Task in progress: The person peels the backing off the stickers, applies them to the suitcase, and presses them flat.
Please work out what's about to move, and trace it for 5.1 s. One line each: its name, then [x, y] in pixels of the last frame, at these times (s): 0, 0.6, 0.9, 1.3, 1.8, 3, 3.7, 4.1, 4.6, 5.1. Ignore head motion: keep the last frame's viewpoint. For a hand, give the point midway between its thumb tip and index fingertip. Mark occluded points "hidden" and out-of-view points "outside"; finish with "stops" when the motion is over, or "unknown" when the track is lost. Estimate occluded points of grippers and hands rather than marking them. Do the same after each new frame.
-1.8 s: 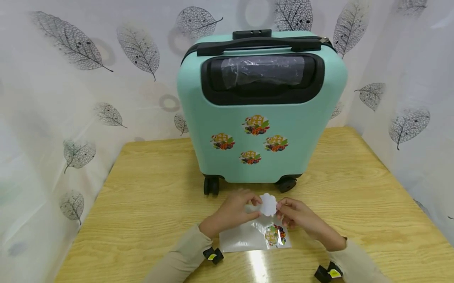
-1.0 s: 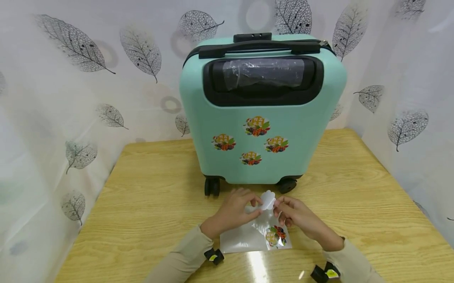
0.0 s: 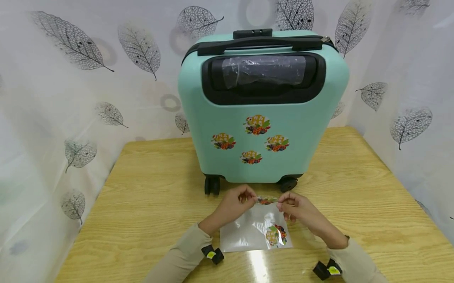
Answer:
colorful fruit sticker: [267, 200] [265, 198] [263, 194] [254, 186] [240, 176] [226, 166] stops
left hand: [257, 200] [257, 199] [253, 196] [243, 189] [229, 180] [215, 171] [215, 169] [215, 170] [211, 169] [221, 168]
right hand: [278, 205] [275, 204] [272, 199] [263, 192] [250, 183] [237, 173] [237, 173] [238, 173] [236, 174] [229, 169]

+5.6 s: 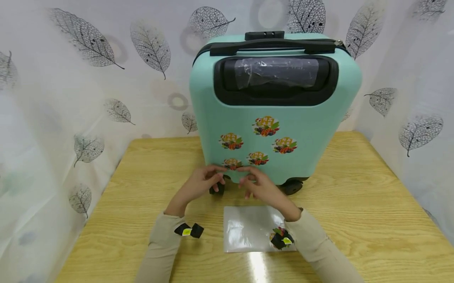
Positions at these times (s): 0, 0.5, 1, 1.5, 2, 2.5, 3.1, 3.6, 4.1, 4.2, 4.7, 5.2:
left hand: [225, 173] [230, 177] [225, 171] [226, 168] [225, 170] [231, 177] [236, 181] [246, 200] [248, 223] [250, 224] [256, 229] [263, 232]
right hand: [238, 174] [237, 178] [238, 174] [235, 169] [239, 172] [239, 178] [250, 187] [271, 207] [283, 228] [283, 231] [280, 232] [276, 234]

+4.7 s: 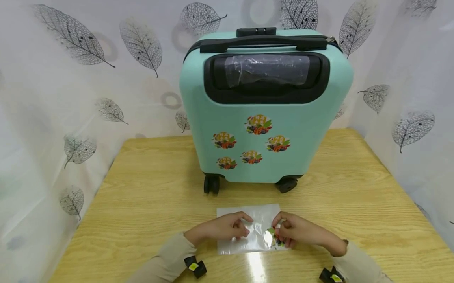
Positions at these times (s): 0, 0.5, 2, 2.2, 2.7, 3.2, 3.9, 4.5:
colorful fruit sticker: [274, 237] [273, 238] [270, 234] [270, 234] hidden hidden [270, 229] [271, 229]
left hand: [251, 227] [257, 230] [260, 225] stops
right hand: [274, 230] [271, 232] [266, 233] [265, 233] [263, 233] [264, 234] [266, 234] [268, 234]

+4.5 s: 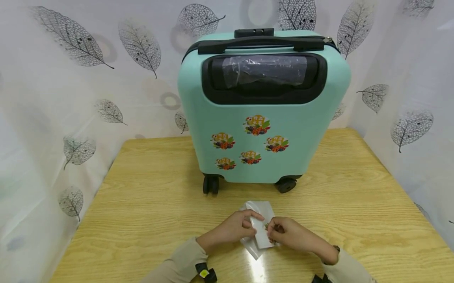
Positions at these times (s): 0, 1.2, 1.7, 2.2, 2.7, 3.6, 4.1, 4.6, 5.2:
colorful fruit sticker: [270, 230] [280, 231] [283, 231] [288, 225] [291, 217] [282, 207] [273, 199] stops
glossy white backing sheet: [259, 227] [254, 228] [250, 227] stops
left hand: [260, 227] [255, 235] [250, 235] [247, 234] [251, 225] [271, 211] [272, 210] [270, 207] [266, 202]
right hand: [267, 234] [277, 231] [285, 229] [297, 224] [303, 221] [292, 209] [282, 204] stops

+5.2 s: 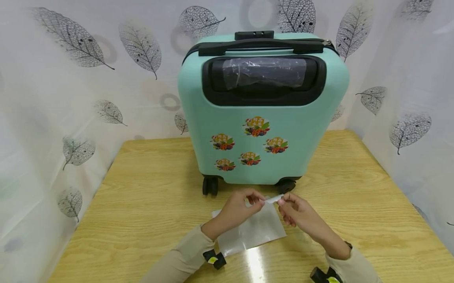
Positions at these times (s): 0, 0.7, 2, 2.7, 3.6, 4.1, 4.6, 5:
colorful fruit sticker: [273, 200] [274, 200] [281, 176] [279, 171] stops
left hand: [266, 203] [264, 201] [268, 183] [268, 179] [267, 178] [266, 178] [268, 181] [273, 175]
right hand: [279, 205] [283, 204] [289, 182] [288, 178] [288, 175] [289, 176] [294, 176] [284, 174]

